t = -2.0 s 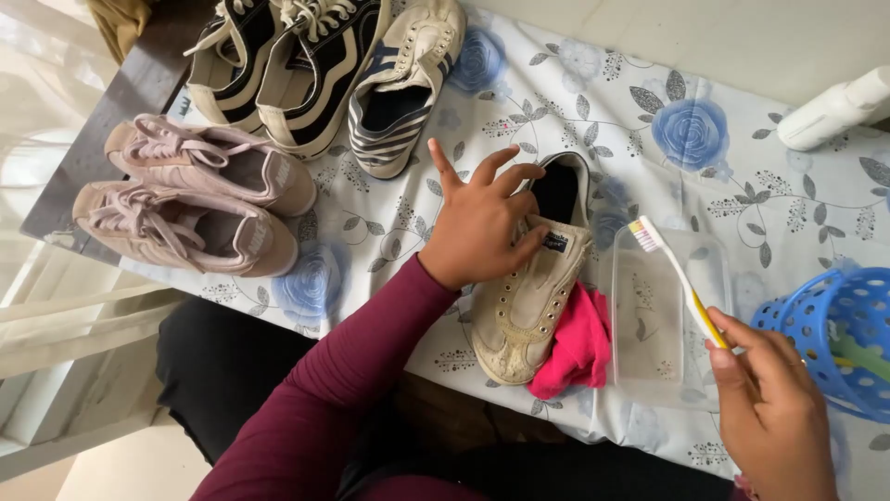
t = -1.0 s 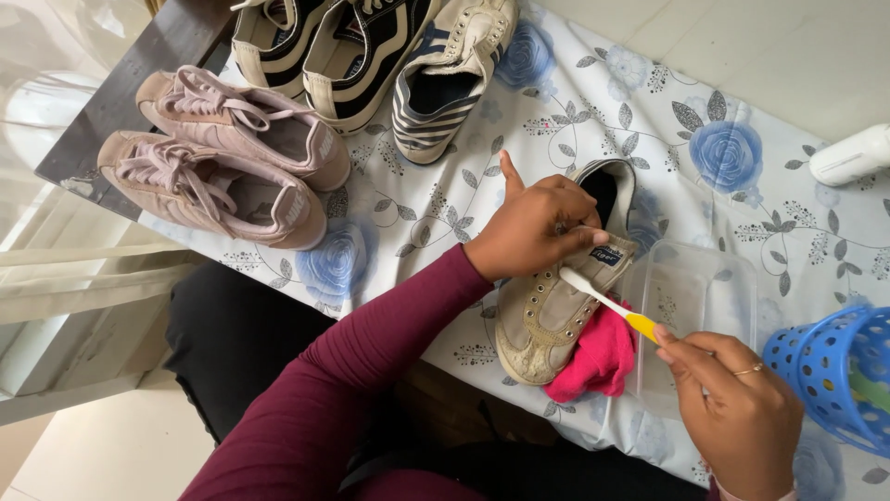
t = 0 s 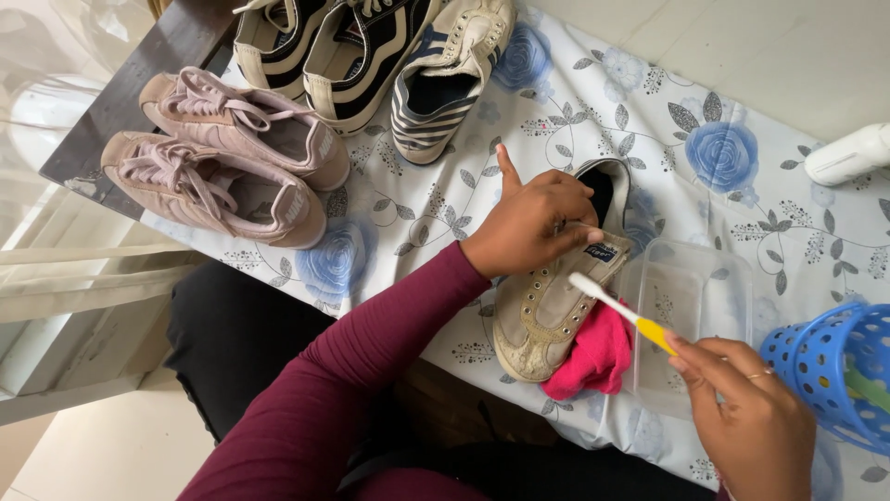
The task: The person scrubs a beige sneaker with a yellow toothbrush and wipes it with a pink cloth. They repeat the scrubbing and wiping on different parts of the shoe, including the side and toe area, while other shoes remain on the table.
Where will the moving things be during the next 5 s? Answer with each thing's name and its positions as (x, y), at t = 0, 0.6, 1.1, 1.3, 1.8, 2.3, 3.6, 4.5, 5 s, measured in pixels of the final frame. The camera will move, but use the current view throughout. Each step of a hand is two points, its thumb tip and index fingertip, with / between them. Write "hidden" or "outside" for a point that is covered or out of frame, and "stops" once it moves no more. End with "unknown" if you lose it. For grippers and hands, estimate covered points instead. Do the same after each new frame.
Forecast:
white and yellow toothbrush: (648, 328) (658, 327) (635, 306) (632, 304) (619, 304) (659, 293) (711, 348) (685, 312) (679, 307)
left hand: (601, 236)/(589, 240) (604, 243)/(583, 245) (594, 230)/(566, 236) (595, 227)/(568, 240) (590, 207)/(556, 244) (596, 264)/(576, 248) (632, 364)/(645, 343) (615, 255)/(609, 236) (602, 246)/(596, 266)
right hand: (681, 362)/(673, 339) (688, 361)/(684, 334) (664, 341)/(656, 314) (656, 338)/(654, 308) (644, 340)/(637, 315) (677, 331)/(676, 303) (742, 388)/(726, 350) (702, 350)/(701, 318) (701, 346)/(699, 317)

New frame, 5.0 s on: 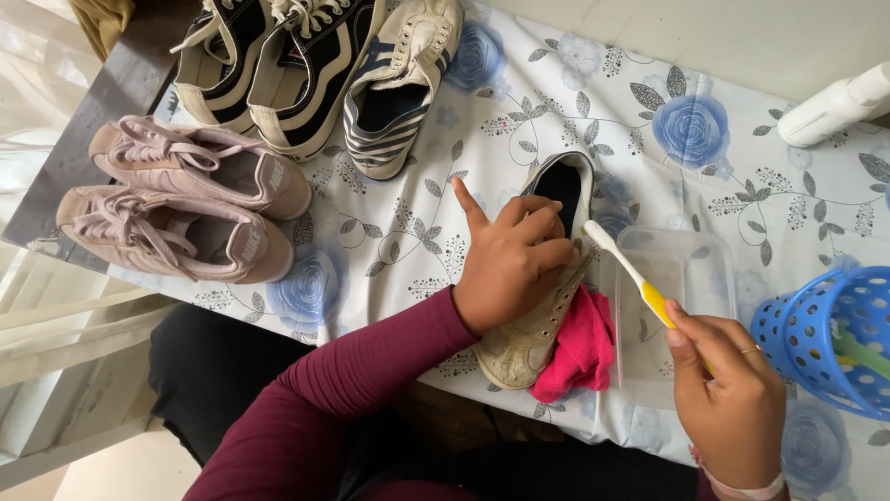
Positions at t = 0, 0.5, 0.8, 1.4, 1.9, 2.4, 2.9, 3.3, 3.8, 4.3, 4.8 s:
white and yellow toothbrush: (651, 296) (623, 290) (638, 295) (630, 294) (634, 299) (619, 295) (619, 300) (631, 296) (627, 310) (620, 314) (626, 308)
left hand: (565, 243)/(560, 266) (569, 246)/(554, 272) (565, 250)/(557, 252) (558, 245)/(552, 244) (564, 248)/(548, 249) (546, 250)/(526, 250) (547, 236)/(530, 248) (543, 238)/(529, 253) (549, 237)/(531, 239) (534, 231)/(529, 234) (550, 244)/(530, 235)
right hand: (676, 334)/(672, 305) (655, 319)/(638, 292) (665, 325)/(657, 298) (655, 333)/(647, 300) (659, 333)/(652, 303) (645, 330)/(634, 299) (644, 334)/(634, 301) (661, 330)/(650, 301) (651, 345)/(644, 309) (646, 348)/(637, 316) (652, 344)/(646, 313)

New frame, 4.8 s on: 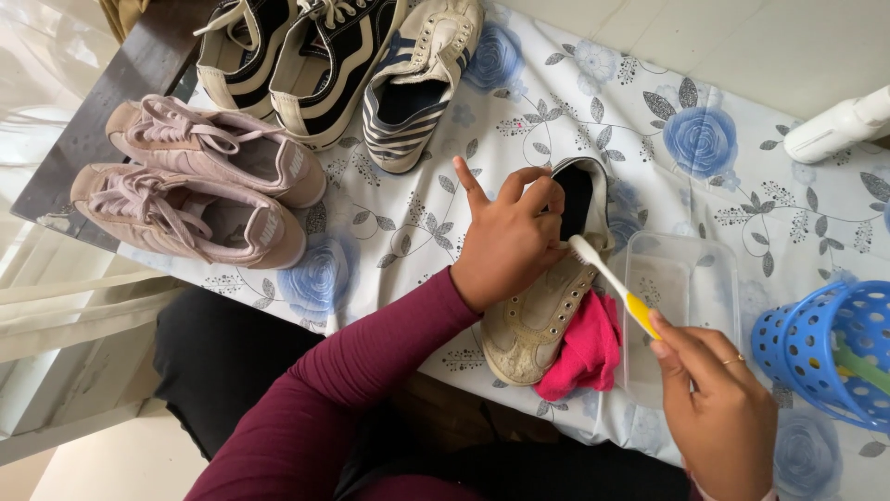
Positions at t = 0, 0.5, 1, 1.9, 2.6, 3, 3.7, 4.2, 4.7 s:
beige laceless sneaker with navy stripes: (548, 276) (549, 275) (547, 273) (550, 273) (544, 271) (543, 273) (543, 274) (544, 270) (537, 257)
white and yellow toothbrush: (637, 309) (639, 299) (710, 303) (692, 345) stops
pink cloth: (585, 349) (585, 349) (585, 349) (585, 349) (575, 286) (568, 328) (564, 320) (574, 331) (575, 322)
left hand: (563, 244)/(544, 234) (566, 245)/(546, 243) (584, 254)/(566, 236) (580, 231)/(569, 226) (576, 226)/(563, 229) (582, 229)/(569, 232) (579, 221)/(566, 224) (561, 202)/(540, 220) (557, 190)/(538, 215)
right hand: (660, 346)/(656, 315) (660, 334)/(655, 304) (727, 352)/(728, 310) (589, 349)/(612, 335) (542, 279)/(542, 274) (528, 340)/(530, 335) (538, 324)/(539, 325) (575, 345)/(558, 331) (534, 343)/(562, 312)

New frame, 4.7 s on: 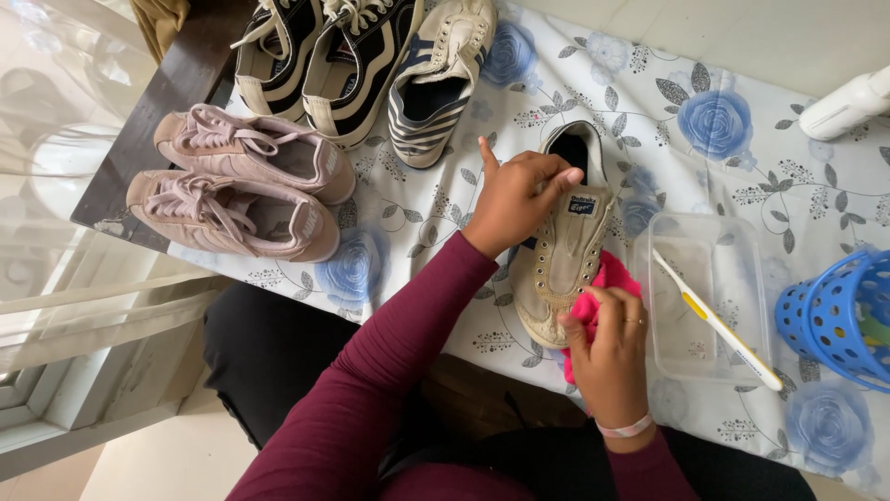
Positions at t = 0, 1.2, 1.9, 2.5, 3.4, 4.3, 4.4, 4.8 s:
white and yellow toothbrush: (713, 320) (713, 320) (713, 320) (713, 320) (713, 320) (699, 307) (693, 311) (675, 315)
pink cloth: (601, 298) (576, 263) (586, 299) (602, 295) (622, 341) stops
left hand: (579, 171)/(561, 197) (581, 195)/(583, 187) (566, 216)/(583, 202) (548, 196)/(581, 207) (632, 247)/(637, 232) (669, 360)/(687, 222) (668, 356)/(681, 221) (668, 353)/(676, 221)
right hand: (562, 319)/(587, 290) (519, 284)/(520, 257) (606, 291)/(606, 265) (592, 320)/(590, 323) (656, 324)/(672, 262) (724, 345)/(708, 299) (707, 347)/(698, 308) (680, 352)/(687, 325)

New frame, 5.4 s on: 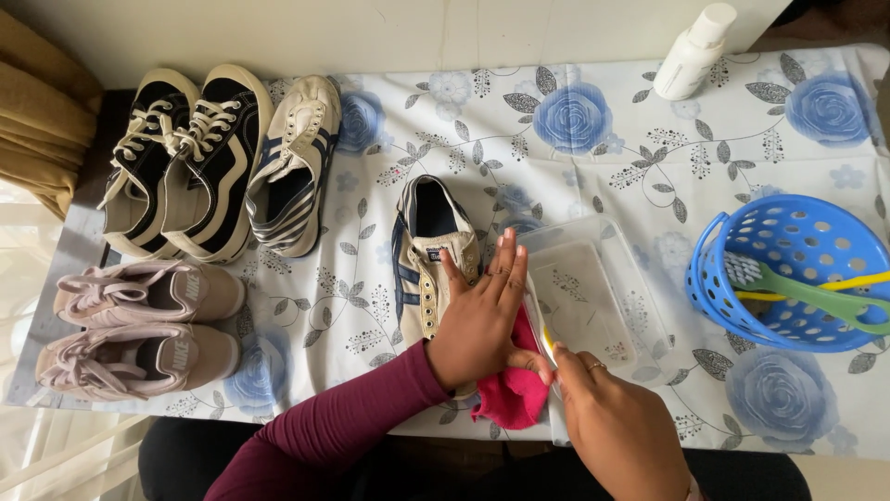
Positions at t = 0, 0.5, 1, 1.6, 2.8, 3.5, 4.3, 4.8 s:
white and yellow toothbrush: (551, 344) (578, 341) (555, 354) (575, 344) (598, 330) (850, 312) (789, 366) (802, 339)
blue perforated basket: (790, 273) (790, 273) (790, 273) (790, 273) (790, 273) (790, 273) (722, 323) (723, 322)
left hand: (549, 382)/(519, 250) (551, 385)/(516, 250) (551, 372)/(515, 251) (553, 375)/(514, 248) (551, 326)/(523, 238) (749, 378)/(795, 352) (692, 345)/(696, 356) (671, 342)/(687, 349)
right hand: (565, 385)/(560, 350) (601, 386)/(592, 335) (571, 396)/(569, 350) (593, 388)/(589, 337) (628, 372)/(609, 335) outside (810, 388)/(809, 369) (871, 350)/outside

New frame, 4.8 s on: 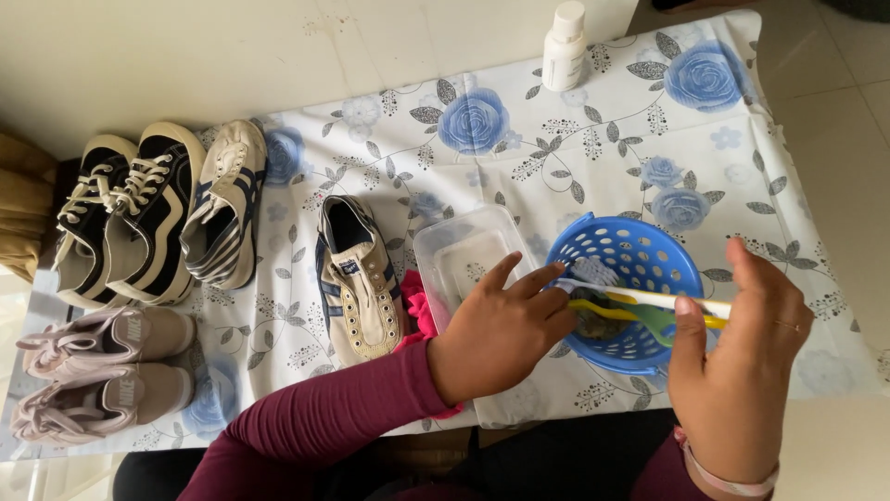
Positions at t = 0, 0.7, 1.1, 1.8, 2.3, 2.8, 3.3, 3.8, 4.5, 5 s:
beige laceless sneaker with navy stripes: (357, 284) (357, 284) (357, 284) (357, 284) (357, 284) (357, 284) (361, 284) (351, 290) (372, 274) (370, 274)
yellow angled brush: (642, 316) (651, 360) (660, 343) (671, 342) (663, 335) (543, 345) (464, 334) (435, 339) (461, 303) (461, 299)
left hand: (544, 318)/(558, 323) (638, 403)/(631, 349) (621, 418)/(645, 344) (578, 383)/(598, 320) (535, 346)/(531, 286) (443, 310)/(431, 270) (416, 315)/(404, 277) (373, 319)/(385, 305) (348, 298)/(358, 264) (349, 305)/(378, 276)
right hand: (690, 299)/(736, 246) (686, 322)/(737, 250) (647, 337)/(674, 282) (677, 332)/(709, 333) (694, 315)/(733, 321) (574, 342)/(598, 388) (485, 343)/(508, 362) (460, 357)/(471, 356) (510, 337)/(489, 305) (501, 333)/(493, 304)

